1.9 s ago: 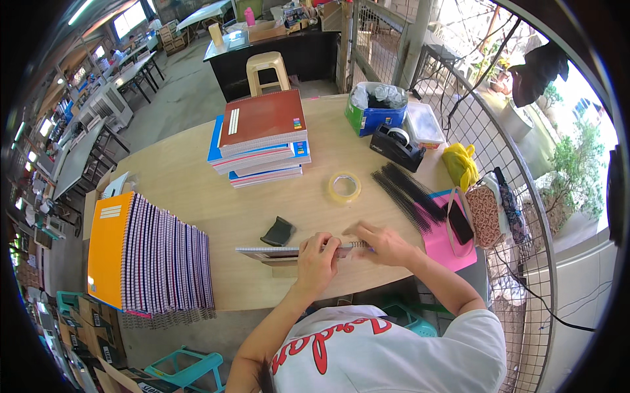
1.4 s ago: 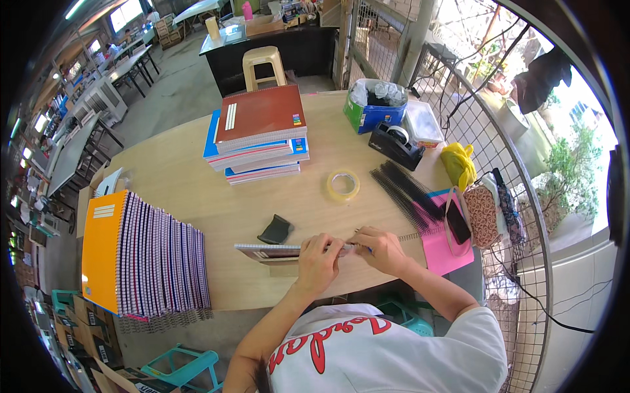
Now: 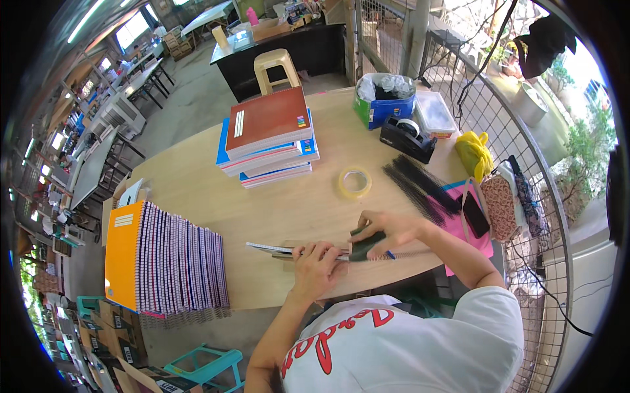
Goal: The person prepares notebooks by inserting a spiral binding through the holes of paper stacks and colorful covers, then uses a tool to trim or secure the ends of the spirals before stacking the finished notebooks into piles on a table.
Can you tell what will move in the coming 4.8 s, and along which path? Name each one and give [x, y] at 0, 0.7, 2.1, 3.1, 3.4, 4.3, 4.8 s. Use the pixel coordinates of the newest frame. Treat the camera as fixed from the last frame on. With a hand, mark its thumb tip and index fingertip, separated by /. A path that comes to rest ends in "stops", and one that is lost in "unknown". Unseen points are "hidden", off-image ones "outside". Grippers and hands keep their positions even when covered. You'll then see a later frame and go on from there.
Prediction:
purple notebook: [295, 253] [300, 251] [308, 250] [313, 253] [315, 256] [315, 251] [317, 248]
dark green rubber pad: [365, 244] [359, 236] [316, 222] [272, 241] [273, 234] [301, 219] [301, 219]
blue-handled cutting pliers: [388, 254] [388, 254] [388, 254] [388, 254] [388, 254] [372, 205] [234, 221]
black spiral coil: [386, 255] [366, 252] [330, 251] [329, 255] [320, 261] [324, 244] [322, 245]
left hand: [341, 262]/[339, 255] [344, 257]/[329, 231] [290, 250]/[266, 242] [288, 250]/[257, 235] [264, 250]/[245, 235] [261, 245]/[262, 239] [262, 244]/[262, 230]
right hand: [369, 251]/[352, 241] [356, 234]/[348, 233] [317, 245]/[314, 230] [276, 230]/[279, 234] [273, 248]/[277, 240] [376, 211]/[379, 194] [258, 237]/[250, 231]

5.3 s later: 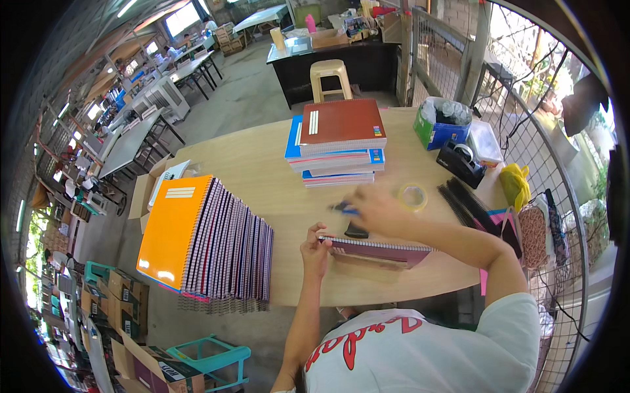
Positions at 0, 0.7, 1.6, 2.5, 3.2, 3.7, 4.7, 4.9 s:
purple notebook: [376, 252] [443, 250] stops
brown notebook: [342, 122] [347, 121] [344, 126] [327, 238] [355, 248] [361, 242] [362, 252] [362, 252]
blue-handled cutting pliers: [345, 208] [467, 234] [449, 142] [390, 234] [418, 233] [446, 246] stops
black spiral coil: [378, 244] [420, 258] stops
black spiral coil: hidden hidden hidden hidden hidden [465, 227] [445, 243] [444, 250]
left hand: [330, 241]/[331, 236] [344, 143]/[345, 128] [294, 138]/[285, 122] [306, 243]/[300, 233] [356, 267]/[345, 243] [410, 236]/[402, 225] [395, 262]/[404, 255] [395, 263]/[404, 256]
right hand: [351, 231]/[349, 215] [457, 251]/[464, 235] [409, 166]/[428, 145] [371, 250]/[380, 234] [389, 253]/[396, 237] [442, 217]/[449, 213] [422, 247]/[415, 241] [422, 256]/[418, 252]

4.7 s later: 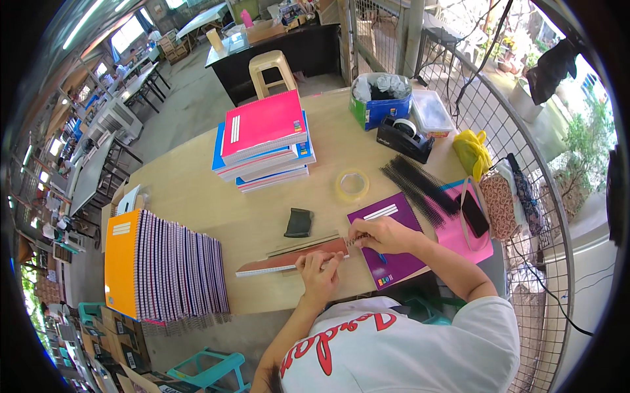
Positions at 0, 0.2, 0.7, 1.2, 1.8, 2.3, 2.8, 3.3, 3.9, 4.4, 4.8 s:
dark green rubber pad: [299, 223] [299, 223] [299, 223] [299, 223] [295, 223] [347, 229] [338, 237] [326, 220] [310, 220] [287, 238] [276, 240]
black spiral coil: [386, 236] [384, 244] [381, 239] [376, 240] [361, 252] [358, 249] [348, 250] [332, 244] [317, 249] [304, 251] [299, 253]
left hand: [334, 262]/[341, 254] [333, 263]/[341, 256] [336, 247]/[337, 245] [333, 247]/[335, 242] [348, 257]/[344, 248] [332, 254]/[324, 250] [335, 252]/[314, 229] [323, 252]/[300, 232] [306, 252]/[277, 238] [283, 255]/[257, 250] [282, 255]/[253, 245]
right hand: [360, 244]/[349, 238] [360, 254]/[354, 250] [361, 247]/[357, 240] [344, 249]/[346, 239] [298, 236]/[288, 217] [352, 238]/[342, 235] [348, 229]/[333, 233] [329, 231]/[323, 221] [310, 234]/[304, 229] [290, 245]/[284, 238] [277, 246]/[274, 239]

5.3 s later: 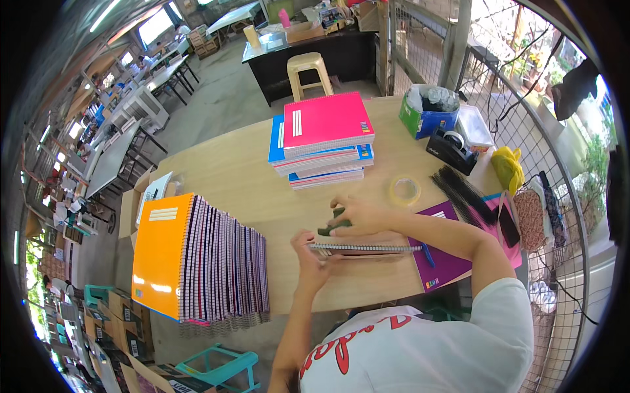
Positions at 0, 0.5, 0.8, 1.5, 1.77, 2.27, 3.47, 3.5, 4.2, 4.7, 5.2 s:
brown notebook: [360, 252] [360, 251] [370, 252] [367, 251] [367, 252] [369, 249] [165, 254] [166, 252] [158, 255] stops
bright pink notebook: [327, 120] [327, 120] [327, 120] [327, 120] [327, 120] [327, 120] [327, 120] [327, 120] [328, 120] [313, 105] [301, 221]
blue-handled cutting pliers: [428, 253] [428, 253] [436, 244] [316, 218] [310, 227] [367, 224] [147, 200] [147, 200] [404, 210] [420, 207] [378, 212]
black spiral coil: [365, 248] [363, 245] [374, 247] [373, 245] [373, 246] [362, 241] [189, 260] [190, 260] [180, 260] stops
left hand: [338, 251]/[312, 238] [314, 249]/[300, 237] [329, 251]/[324, 242] [330, 248]/[316, 233] [331, 247]/[315, 231] [334, 244]/[310, 228] [127, 278]/[122, 275] [129, 280]/[122, 276] [298, 140]/[283, 141] [273, 121]/[266, 115] [271, 240]/[261, 227]
right hand: [336, 238]/[330, 233] [343, 232]/[330, 218] [425, 255]/[434, 235] [332, 239]/[322, 237] [329, 242]/[329, 244] [370, 240]/[367, 220] [173, 205]/[167, 192] [174, 208]/[167, 192] [389, 224]/[396, 214] [401, 221]/[407, 208] [356, 221]/[363, 206]

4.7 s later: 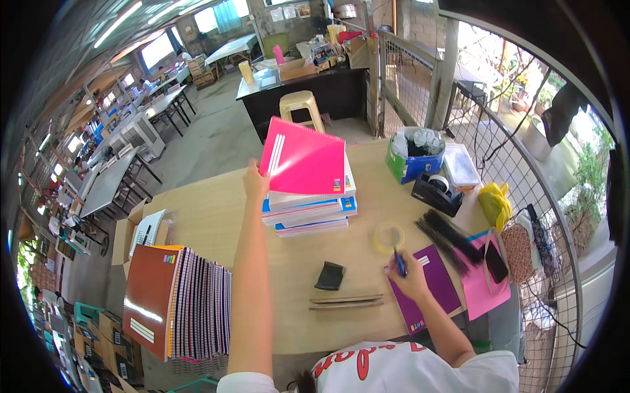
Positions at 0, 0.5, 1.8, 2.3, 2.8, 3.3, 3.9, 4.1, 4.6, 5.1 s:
bright pink notebook: [303, 159] [287, 273] [345, 300] [345, 305] [345, 304] [347, 314] [344, 309] stops
blue-handled cutting pliers: [400, 262] [353, 274] [399, 299] [425, 296] stops
black spiral coil: hidden hidden hidden [448, 246] [452, 249] [427, 306] [428, 299] [428, 295] [425, 291] [424, 291]
left hand: [267, 171]/[260, 165] [262, 285]/[253, 272] [332, 319]/[309, 305] [398, 293]/[391, 280] [392, 298]/[390, 288] [382, 318]/[389, 314] [385, 306]/[390, 303] [386, 300]/[390, 296] [384, 297]/[388, 291] [382, 298]/[385, 294]
right hand: [386, 271]/[392, 259] [340, 274]/[347, 260] [379, 303]/[389, 291] [433, 242]/[440, 239] [440, 242]/[433, 233] [408, 310]/[403, 308] [405, 304]/[400, 300] [404, 301]/[401, 294] [404, 294]/[400, 288] [399, 297]/[397, 288]

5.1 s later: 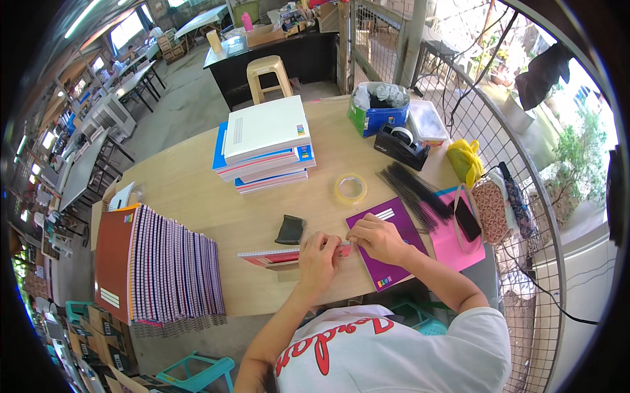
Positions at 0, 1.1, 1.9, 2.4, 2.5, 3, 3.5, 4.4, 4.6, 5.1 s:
dark green rubber pad: [289, 230] [291, 222] [351, 227] [334, 236] [336, 226] [314, 240] [312, 230] [273, 237] [267, 239] [260, 241]
black spiral coil: [382, 240] [368, 250] [360, 251] [345, 251] [338, 251] [326, 246] [312, 250] [303, 252] stops
left hand: [336, 248]/[339, 244] [357, 257]/[352, 250] [332, 254]/[322, 236] [329, 251]/[315, 230] [313, 252]/[297, 237] [308, 254]/[289, 237] [286, 254]/[261, 245] [283, 255]/[253, 239] [283, 255]/[250, 239] [255, 255]/[237, 240]
right hand: [354, 247]/[352, 237] [295, 240]/[293, 225] [355, 237]/[345, 229] [341, 245]/[330, 237] [340, 235]/[328, 228] [322, 248]/[309, 244] [315, 249]/[307, 239] [279, 235]/[273, 239] [272, 237]/[268, 241] [270, 247]/[265, 240]

